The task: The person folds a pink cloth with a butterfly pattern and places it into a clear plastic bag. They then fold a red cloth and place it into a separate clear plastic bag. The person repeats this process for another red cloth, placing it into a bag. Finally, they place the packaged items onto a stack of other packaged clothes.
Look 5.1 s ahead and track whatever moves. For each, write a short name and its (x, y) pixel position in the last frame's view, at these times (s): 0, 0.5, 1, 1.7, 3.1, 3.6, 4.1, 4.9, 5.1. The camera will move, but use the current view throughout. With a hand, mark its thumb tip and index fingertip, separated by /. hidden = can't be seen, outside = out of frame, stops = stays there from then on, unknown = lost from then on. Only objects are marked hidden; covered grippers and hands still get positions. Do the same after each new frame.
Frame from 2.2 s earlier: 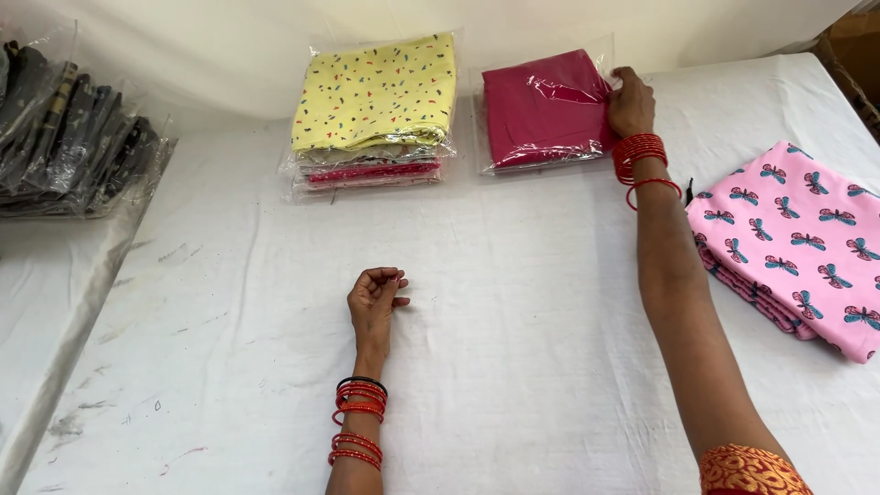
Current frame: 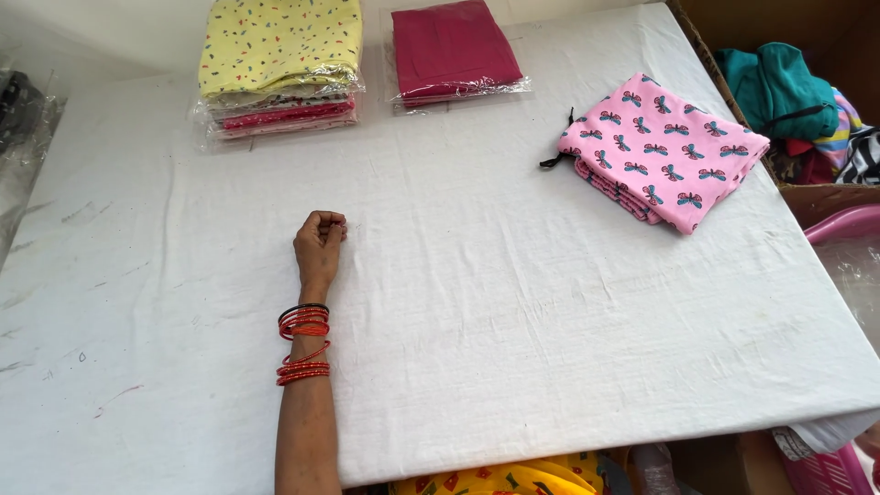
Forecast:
clear plastic bag with stickers: hidden hidden (538, 251) (426, 333) (387, 229) (390, 217) (371, 283) (384, 268) (374, 275)
left hand: (339, 224)/(343, 220) (352, 220)/(348, 206) (423, 239)/(391, 196) (366, 266)/(379, 194) (505, 241)/(490, 210) (381, 237)/(372, 133) (267, 254)/(259, 283) (293, 368)/(294, 339) (325, 323)/(339, 299)

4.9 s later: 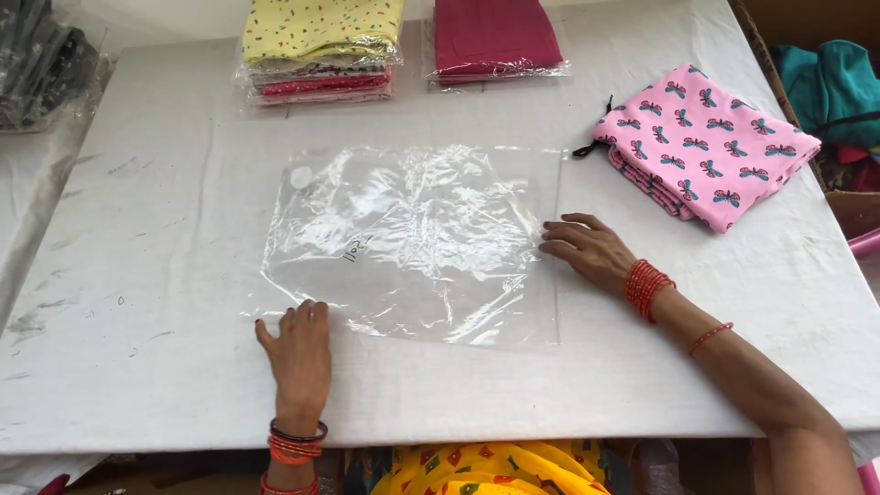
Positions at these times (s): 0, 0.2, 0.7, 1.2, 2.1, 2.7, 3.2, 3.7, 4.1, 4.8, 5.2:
pink butterfly-print cloth: (705, 146) (705, 146) (705, 146) (708, 145) (694, 155) (557, 239) (558, 239) (563, 228) (587, 214) (613, 228) (552, 270)
clear plastic bag with stickers: (410, 245) (399, 251) (397, 250) stops
left hand: (314, 332)/(317, 305) (349, 290)/(364, 268) (525, 286)/(515, 242) (564, 269)/(568, 245) (546, 216)/(586, 243) (443, 216)/(513, 224) (526, 300)/(502, 240) (572, 286)/(570, 269) (523, 263)/(517, 247) (512, 283)/(500, 258) (483, 268)/(473, 253)
right hand: (565, 252)/(541, 244) (543, 252)/(528, 245) (697, 144)/(720, 122) (751, 157)/(830, 151) (756, 148)/(730, 153) (619, 222)/(612, 201) (636, 261)/(645, 208) (591, 293)/(608, 214) (631, 253)/(617, 213) (685, 269)/(661, 228) (630, 301)/(608, 274)

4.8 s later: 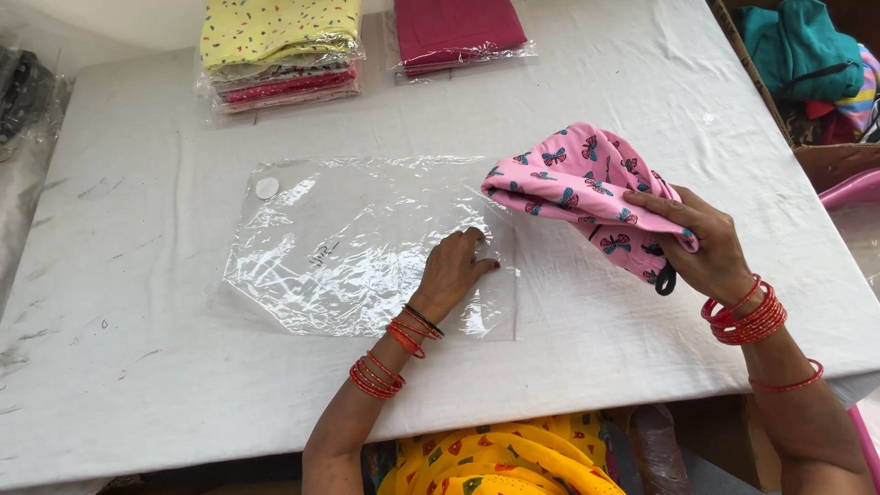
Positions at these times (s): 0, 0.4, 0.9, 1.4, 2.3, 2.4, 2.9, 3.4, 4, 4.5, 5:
pink butterfly-print cloth: (584, 197) (530, 244) (526, 242) (516, 265) (358, 197) (339, 187) (344, 195) (374, 208) (361, 202) stops
clear plastic bag with stickers: (374, 247) (372, 244) (368, 225) (404, 235) (394, 231) (394, 229) (395, 227) (415, 238) (421, 239) stops
left hand: (495, 263)/(481, 239) (464, 251)/(453, 237) (461, 232)/(461, 225) (478, 249)/(481, 243) (475, 253)/(474, 226) (473, 251)/(472, 225) (466, 243)/(470, 224) (495, 271)/(505, 247) (510, 277)/(515, 252) (469, 264)/(458, 220) (447, 333)/(443, 322)
right hand: (659, 232)/(632, 193) (609, 269)/(585, 244) (594, 279)/(566, 251) (572, 282)/(552, 257) (404, 225)/(379, 191) (379, 218)/(357, 181) (409, 188)/(391, 167) (425, 194)/(407, 172) (359, 240)/(353, 195) (469, 333)/(442, 300) (470, 171)/(474, 131)

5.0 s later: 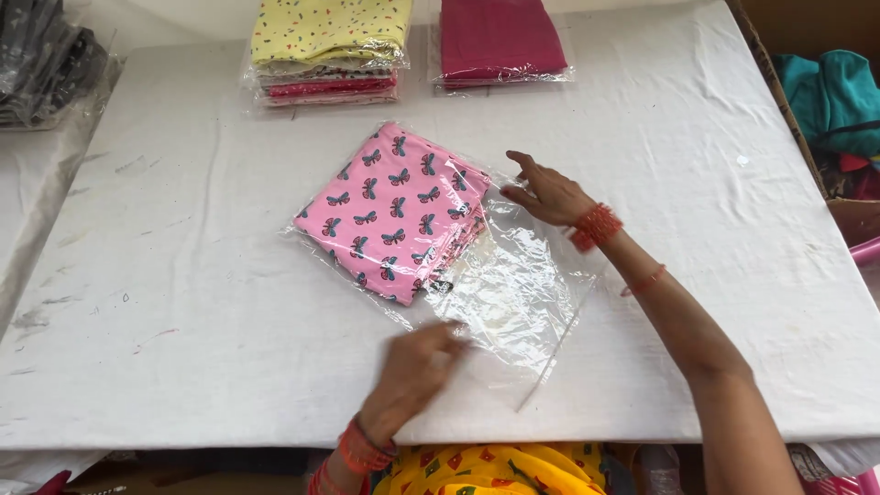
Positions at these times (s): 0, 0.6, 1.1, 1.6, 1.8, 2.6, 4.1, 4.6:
pink butterfly-print cloth: (395, 210) (483, 182) (514, 186) (519, 175) (524, 161) (506, 196) (501, 229) (497, 226)
clear plastic bag with stickers: (447, 257) (513, 251) (535, 258) (531, 229) (528, 203) (513, 210) (508, 238) (500, 236)
left hand: (469, 349)/(464, 337) (436, 273)/(415, 222) (454, 278)/(462, 246) (436, 243)/(444, 220) (435, 211)/(437, 178) (428, 277)/(431, 264) (523, 199)/(505, 161) (445, 211)/(416, 182)
right hand: (503, 190)/(511, 151) (590, 222)/(599, 192) (616, 251)/(607, 219) (639, 219)/(632, 187) (648, 188)/(639, 163) (629, 246)/(626, 222) (510, 201)/(513, 161) (525, 179)/(548, 142)

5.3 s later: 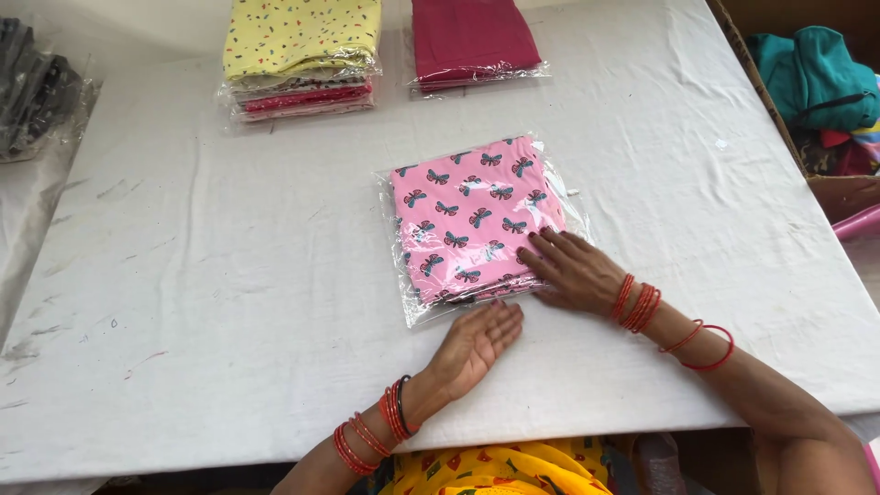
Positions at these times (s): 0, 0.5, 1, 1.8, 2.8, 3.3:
pink butterfly-print cloth: (476, 220) (456, 209) (443, 201) (359, 22) (321, 9) (314, 7)
clear plastic bag with stickers: (480, 230) (454, 219) (442, 215) (357, 40) (321, 16) (315, 15)
left hand: (496, 310)/(510, 311) (434, 271)/(425, 257) (396, 240)/(366, 233) (287, 66)/(265, 11) (263, 94)/(274, 56) (266, 105)/(261, 54)
right hand: (532, 293)/(519, 247) (463, 301)/(448, 268) (513, 201)/(525, 172) (440, 61)/outside (371, 56)/(379, 32) (375, 50)/(380, 34)

